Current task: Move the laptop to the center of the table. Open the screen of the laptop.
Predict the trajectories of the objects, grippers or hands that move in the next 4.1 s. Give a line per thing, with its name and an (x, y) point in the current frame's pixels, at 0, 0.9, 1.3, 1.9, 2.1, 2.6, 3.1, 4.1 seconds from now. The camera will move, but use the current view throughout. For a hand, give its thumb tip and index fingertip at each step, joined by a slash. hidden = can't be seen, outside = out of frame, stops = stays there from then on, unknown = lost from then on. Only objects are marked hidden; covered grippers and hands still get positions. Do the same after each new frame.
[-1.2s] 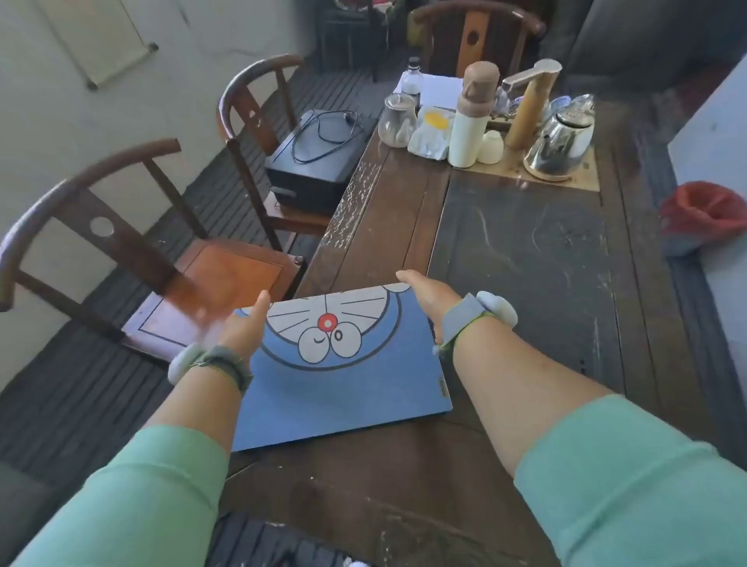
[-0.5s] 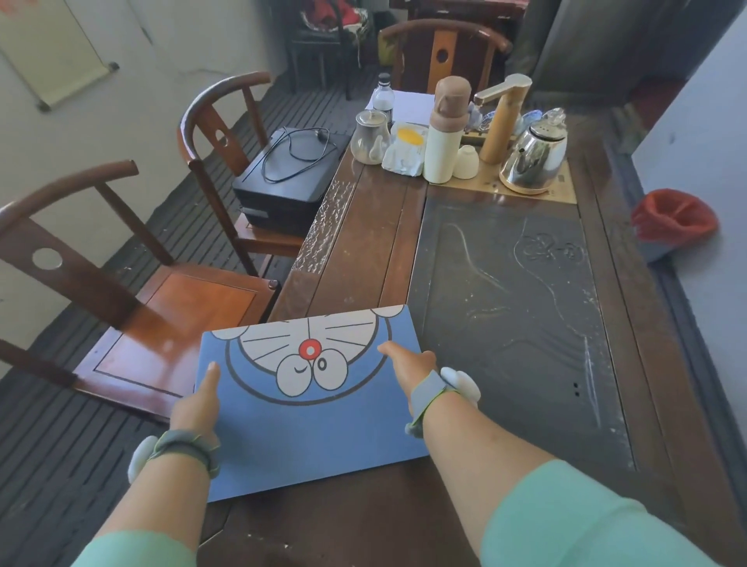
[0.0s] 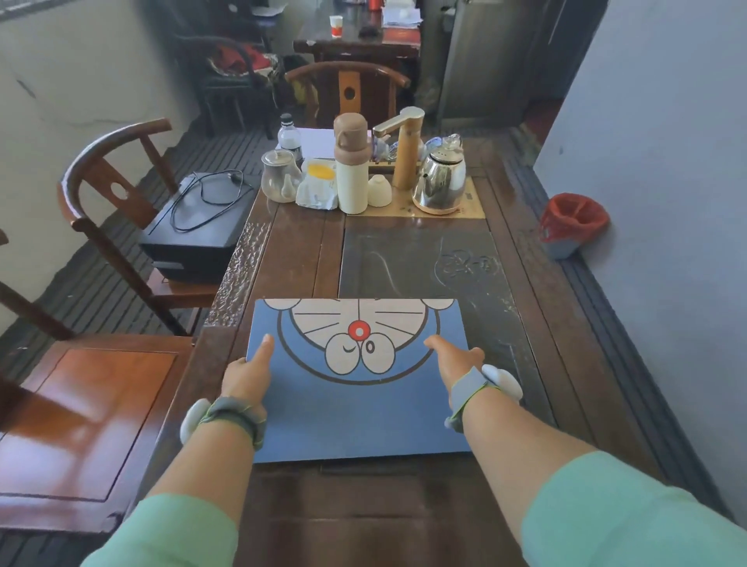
blue Doraemon laptop: (360, 376) (398, 370) (401, 367) (406, 365) (409, 364) (412, 361) (415, 329) hidden
left hand: (269, 335)/(271, 367) (332, 342)/(308, 357) (380, 441)/(393, 365) (367, 433)/(391, 367) (366, 426)/(388, 365) (372, 410)/(385, 367) (376, 241)/(383, 233) unknown
right hand: (425, 337)/(468, 350) (455, 335)/(497, 348) (451, 354)/(498, 339) (413, 384)/(413, 372) (395, 455)/(411, 465) (399, 457)/(380, 415) (407, 456)/(387, 420) unknown

